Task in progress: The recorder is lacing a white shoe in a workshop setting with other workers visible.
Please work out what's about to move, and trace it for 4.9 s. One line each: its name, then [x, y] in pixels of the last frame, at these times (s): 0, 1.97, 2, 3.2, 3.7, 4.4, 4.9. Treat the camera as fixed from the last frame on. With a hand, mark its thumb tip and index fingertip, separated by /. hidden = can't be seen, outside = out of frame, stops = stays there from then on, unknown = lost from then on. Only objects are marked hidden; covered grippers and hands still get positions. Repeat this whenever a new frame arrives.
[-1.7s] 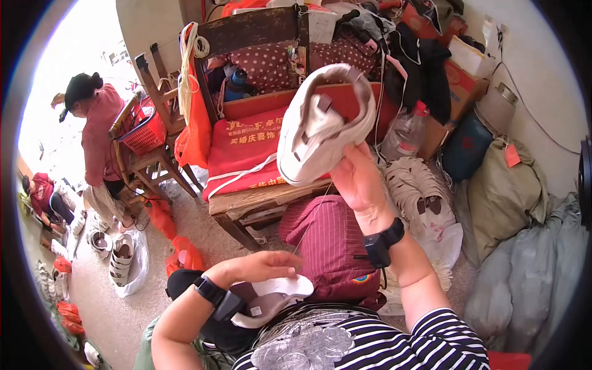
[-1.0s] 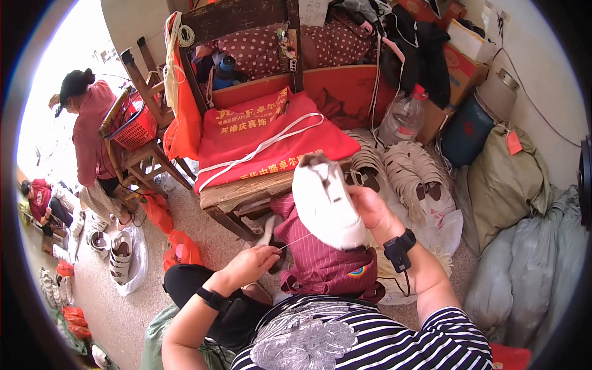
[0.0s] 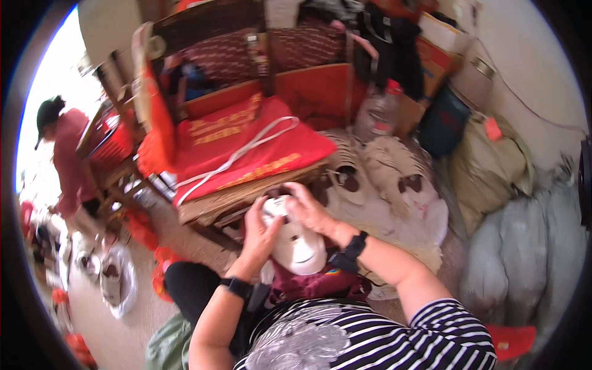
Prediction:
white shoe upper: [294, 235] [287, 228] [288, 226] [270, 222] [270, 222] [281, 230] [279, 228]
cream flat shoelace: hidden hidden hidden [298, 240] [292, 251] [295, 238] [292, 240]
left hand: [276, 219]/[263, 198] [265, 231]/[245, 206] [266, 232]/[245, 206] [299, 267]/[305, 254] [302, 265]/[305, 271] [286, 250]/[286, 241] [285, 250]/[288, 239]
right hand: [286, 202]/[285, 185] [367, 245]/[369, 245] [367, 245]/[369, 245] [299, 233]/[297, 232] [287, 243]/[283, 233] [304, 236]/[305, 234] [300, 239]/[303, 236]

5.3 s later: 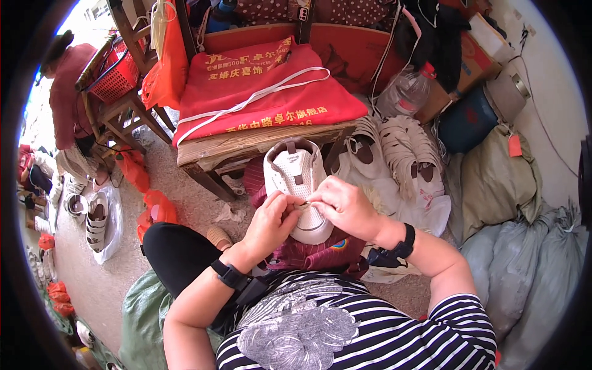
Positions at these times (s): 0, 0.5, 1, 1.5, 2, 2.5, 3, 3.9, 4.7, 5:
cream flat shoelace: [306, 203] [308, 202] [302, 198] [296, 202] [232, 220] [237, 211] [194, 246] [194, 262] [213, 279] [228, 282]
left hand: [298, 213]/[299, 201] [306, 211]/[303, 199] [283, 200]/[281, 193] [276, 208]/[271, 205] [87, 256]/[88, 251] [115, 224]/[114, 222] [109, 265]/[104, 258] [118, 289]/[114, 282] [128, 262]/[131, 254] [150, 246]/[158, 239]
right hand: [316, 205]/[319, 202] [312, 204]/[314, 198] [315, 199]/[316, 196] [317, 199]/[315, 194] [360, 202]/[358, 203] [279, 168]/[274, 173] [259, 174]/[257, 181] [343, 148]/[339, 153] [367, 126]/[364, 131] [347, 142]/[341, 137]

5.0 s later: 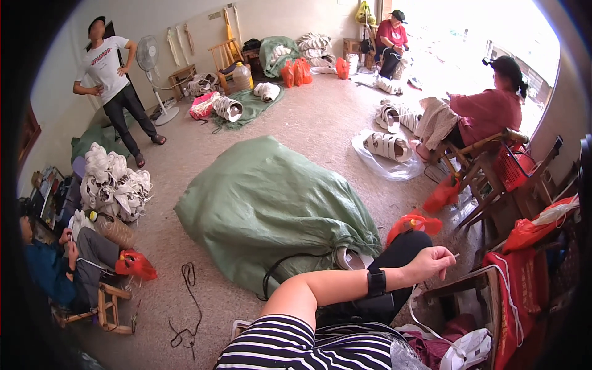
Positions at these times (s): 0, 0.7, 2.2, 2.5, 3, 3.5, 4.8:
white shoe upper: [466, 351] [466, 351] [470, 356] [468, 357] [470, 356] [470, 357] [476, 359]
cream flat shoelace: [416, 319] [453, 344] [459, 357] stops
left hand: [452, 258]/[453, 263] [459, 323]/[457, 324] [454, 350]/[459, 349] [451, 348]/[462, 349] [450, 350]/[460, 347] [451, 350]/[459, 348] [469, 351]/[468, 348]
right hand: outside/[476, 369] [462, 368]/[462, 365] [465, 362]/[468, 360] [454, 368]/[464, 360] stops

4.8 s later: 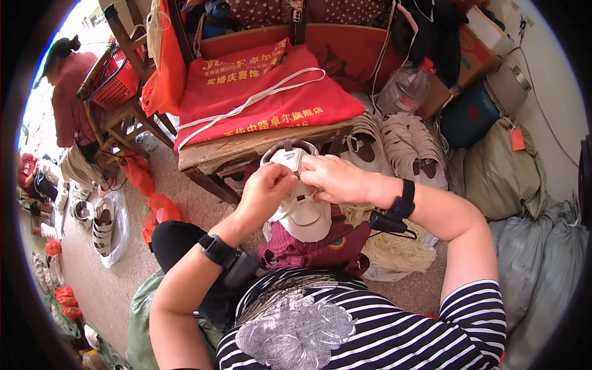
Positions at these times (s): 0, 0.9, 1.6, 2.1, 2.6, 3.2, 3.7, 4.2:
cream flat shoelace: [298, 198] [293, 193] [336, 149] [277, 191] [275, 186] [270, 148] [278, 180] [277, 182]
left hand: [293, 183]/[289, 182] [286, 188]/[285, 186] [317, 242]/[332, 237] [251, 191]/[262, 200] [234, 156]/[250, 169] [226, 99]/[253, 123] [258, 135]/[281, 151] [255, 132]/[277, 146]
right hand: [317, 199]/[313, 186] [293, 188]/[295, 189] outside [312, 209]/[316, 198] [324, 199]/[329, 202] [314, 247]/[302, 237] [297, 211]/[297, 203] [300, 223]/[304, 214]

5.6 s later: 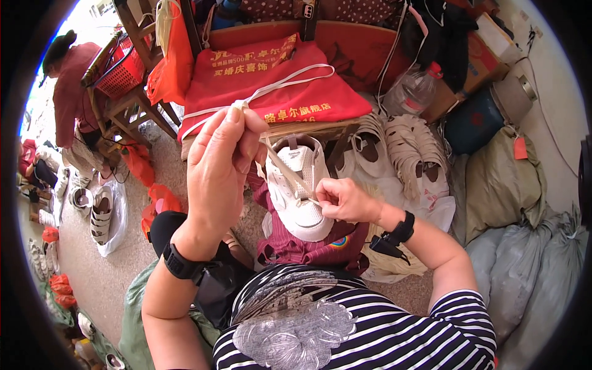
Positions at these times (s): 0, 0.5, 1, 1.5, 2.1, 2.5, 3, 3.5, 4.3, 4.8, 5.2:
cream flat shoelace: [282, 168] [267, 177] [298, 175] [227, 159] [245, 145] [242, 144] [283, 193] [291, 192] [296, 193] stops
left hand: [233, 112]/[254, 130] [175, 192]/[254, 277] [265, 126]/[299, 148] [113, 111]/[124, 114] [155, 116]/[175, 114] [118, 162]/[121, 160] [97, 210]/[96, 205] [230, 184]/[237, 181] [282, 195]/[286, 206] [284, 198]/[278, 196] [281, 196]/[278, 189]
right hand: [321, 207]/[321, 200] [316, 190]/[319, 187] [309, 197]/[316, 189] [310, 192]/[315, 191] [296, 145]/[288, 156] [331, 125]/[322, 131] [428, 135]/[426, 134] [368, 166]/[367, 157] [315, 187]/[319, 181] [317, 181]/[313, 176] [316, 188]/[316, 178]

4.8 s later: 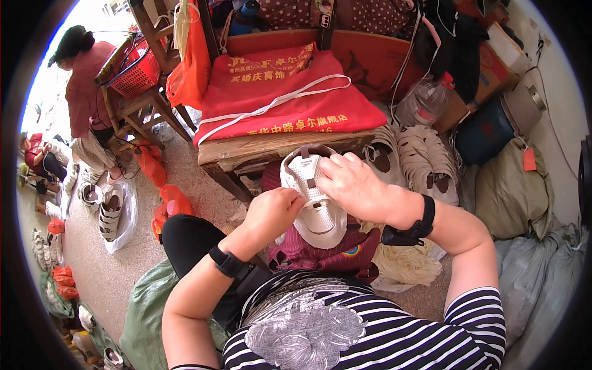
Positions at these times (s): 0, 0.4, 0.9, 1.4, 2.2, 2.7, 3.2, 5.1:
cream flat shoelace: [313, 200] [312, 199] [308, 195] [349, 122] [341, 99] [327, 107] [346, 100] [310, 196]
left hand: [299, 206]/[294, 203] [297, 204]/[295, 197] [306, 178]/[309, 186] [294, 207]/[289, 206] [298, 202]/[296, 197] [292, 191]/[288, 189] [316, 186]/[328, 181] [269, 185]/[283, 190]
right hand: [332, 191]/[329, 185] [332, 197]/[332, 187] [315, 196]/[315, 196] unknown

